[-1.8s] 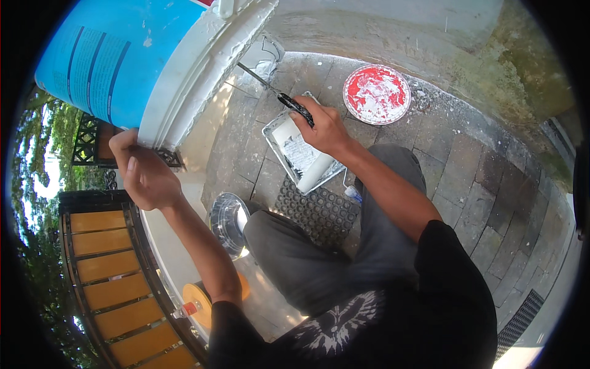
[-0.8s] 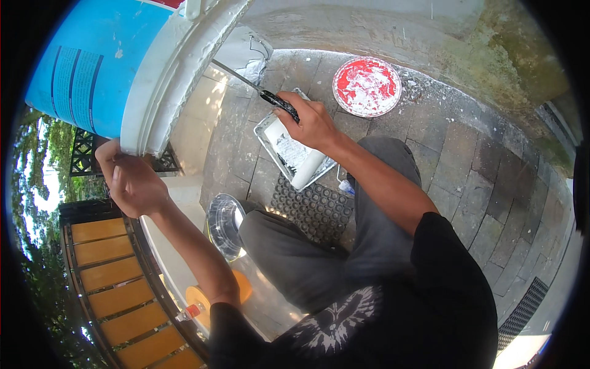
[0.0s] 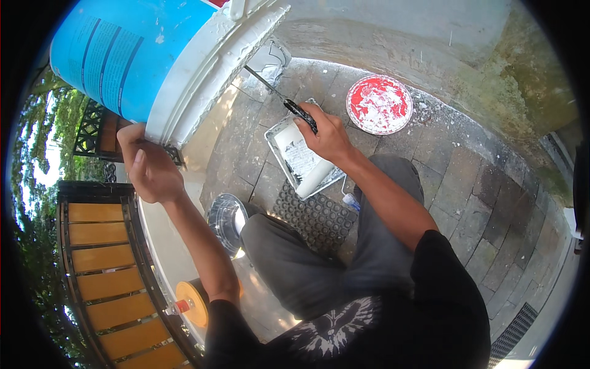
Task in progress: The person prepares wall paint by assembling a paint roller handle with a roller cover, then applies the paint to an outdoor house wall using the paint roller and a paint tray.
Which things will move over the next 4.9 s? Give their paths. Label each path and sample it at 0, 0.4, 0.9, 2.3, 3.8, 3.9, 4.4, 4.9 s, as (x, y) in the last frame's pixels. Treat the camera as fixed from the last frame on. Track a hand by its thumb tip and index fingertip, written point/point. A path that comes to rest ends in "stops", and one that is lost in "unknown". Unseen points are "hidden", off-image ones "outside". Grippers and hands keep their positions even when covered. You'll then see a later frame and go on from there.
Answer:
blue and white paint bucket: (157, 57) (154, 60) (155, 48) (163, 57) (197, 50) (200, 51) (215, 69) (200, 72)
long paint roller with black handle: (275, 91) (277, 94) (271, 91) (261, 95) (268, 86) (277, 90) (326, 142) (323, 151)
left hand: (136, 155)/(145, 126) (136, 158)/(146, 128) (130, 156)/(143, 126) (129, 118)/(133, 136) (149, 79)/(157, 97) (154, 79)/(162, 96) (188, 89)/(191, 106) (194, 92)/(192, 112)
right hand: (298, 121)/(302, 107) (297, 123)/(300, 108) (295, 122)/(299, 108) (287, 127)/(290, 114) (307, 135)/(317, 128) (320, 143)/(331, 138) (371, 191)/(381, 187) (366, 201)/(372, 190)

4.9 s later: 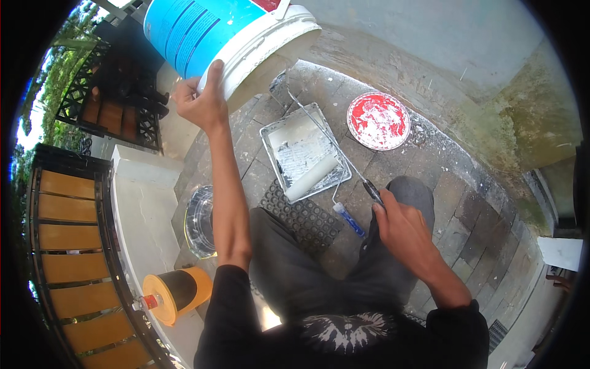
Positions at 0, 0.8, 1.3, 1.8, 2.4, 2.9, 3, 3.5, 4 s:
blue and white paint bucket: (230, 44) (215, 41) (216, 39) (214, 41) (215, 41) (217, 44) (217, 44) (214, 38) (192, 64)
long paint roller with black handle: (343, 154) (347, 141) (329, 132) (344, 153) (335, 160) (316, 159) (316, 166) (321, 167) (329, 170)
left hand: (218, 64)/(208, 86) (202, 62)/(195, 85) (197, 58)/(193, 78) (195, 61)/(191, 80) (189, 61)/(191, 85) (191, 59)/(196, 81) (193, 59)/(198, 80) (185, 50)/(191, 72) (154, 71)/(173, 84)
right hand: (380, 208)/(384, 199) (389, 208)/(394, 186) (371, 191)/(375, 173) (392, 227)/(391, 215) (361, 229)/(343, 231) (350, 233)/(331, 238) (349, 236)/(330, 241) unknown

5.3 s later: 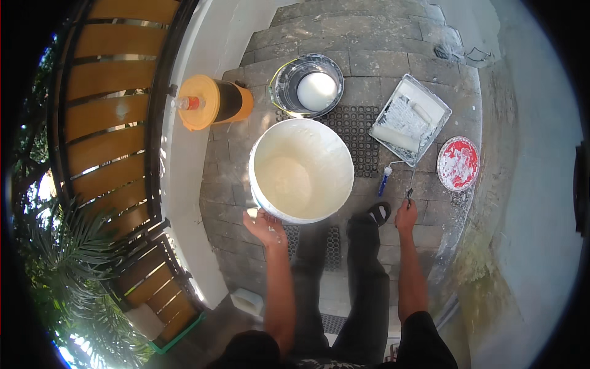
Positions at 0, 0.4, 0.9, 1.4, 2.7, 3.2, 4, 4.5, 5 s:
blue and white paint bucket: (301, 171) (250, 185) (204, 173) (197, 179) (199, 198) stops
long paint roller with black handle: (416, 157) (404, 155) (396, 128) (376, 135) (389, 140) (396, 142) (402, 149) (395, 151) (395, 151)
left hand: (242, 216)/(266, 208) (215, 219)/(233, 216) (193, 203)/(202, 197) (186, 210)/(195, 204) (187, 229)/(196, 225) (212, 222)/(225, 220) (265, 160)/(291, 133) (215, 167)/(257, 132) (128, 206)/(163, 159)
right hand: (406, 201)/(405, 203) (416, 192)/(413, 192) (408, 152)/(402, 157) (381, 152)/(374, 159) (383, 172)/(384, 173) (386, 177)/(387, 181) (384, 188)/(397, 185) (271, 236)/(268, 202) (157, 288)/(128, 262)

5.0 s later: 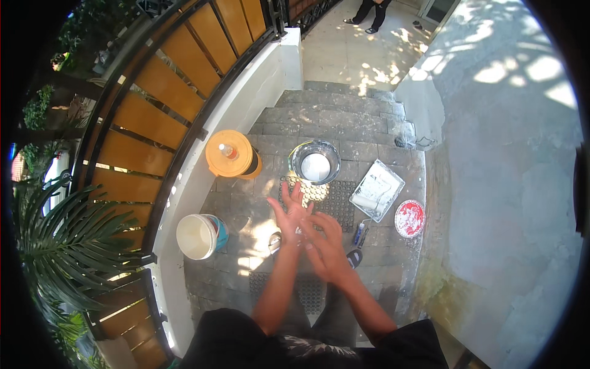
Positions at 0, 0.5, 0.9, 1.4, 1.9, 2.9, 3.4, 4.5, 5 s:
left hand: (263, 200)/(286, 180) (201, 201)/(229, 174) (167, 208)/(191, 181) (178, 195)/(199, 173) (156, 209)/(173, 182) (177, 345)/(171, 316) (165, 336)/(165, 305) (175, 308)/(180, 286) (270, 357)/(277, 355)
right hand: (309, 246)/(303, 223) (236, 264)/(227, 244) (205, 257)/(197, 241) (232, 250)/(228, 237) (265, 198)/(269, 196) (235, 208)/(233, 201) (249, 221)/(247, 212) (272, 214)/(273, 211) (441, 34)/(417, 66)

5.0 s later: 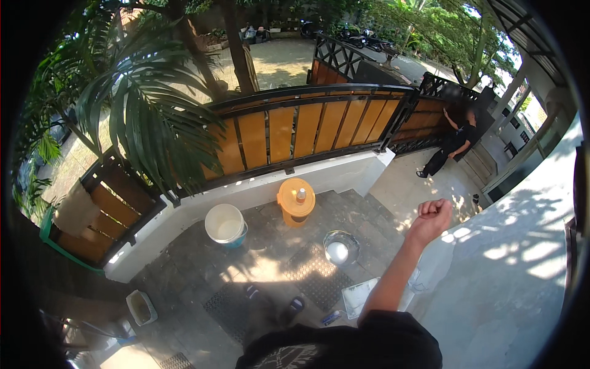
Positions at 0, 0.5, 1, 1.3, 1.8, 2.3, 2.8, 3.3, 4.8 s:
left hand: (202, 344)/(205, 349) outside outside outside (99, 311)/(108, 309) (119, 259)/(135, 262) (195, 241)/(215, 248) (275, 225)/(285, 228) (289, 209)/(290, 223)
right hand: (441, 203)/(431, 208) (271, 240)/(273, 231) (196, 273)/(202, 273) (202, 280)/(209, 279) (126, 277)/(130, 278) (195, 322)/(197, 322) (258, 307)/(257, 309) (276, 279)/(280, 277) (333, 263)/(332, 265)

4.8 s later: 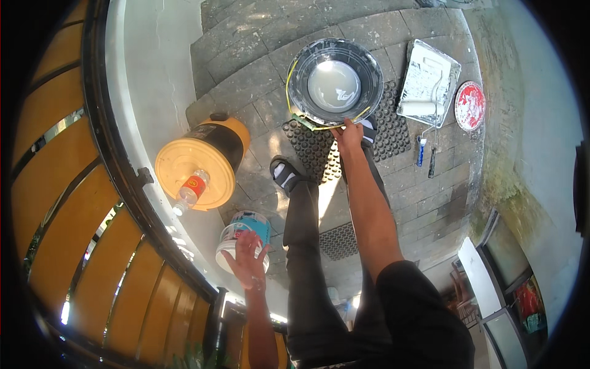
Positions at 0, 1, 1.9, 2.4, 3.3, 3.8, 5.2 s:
black bucket with yellow handle: (334, 84) (401, 158) (449, 203) (430, 195) (449, 207) stops
left hand: (220, 251)/(245, 231) (226, 222)/(264, 200) (445, 217)/(433, 203) (460, 203)/(446, 187) (474, 202)/(441, 162) (444, 206)/(409, 163) (456, 227)/(415, 169)
right hand: (345, 117)/(347, 116) (403, 200)/(405, 195) (438, 223)/(436, 222) (418, 210)/(414, 208) (466, 262)/(478, 239) (451, 265)/(457, 243) (445, 262)/(448, 249)

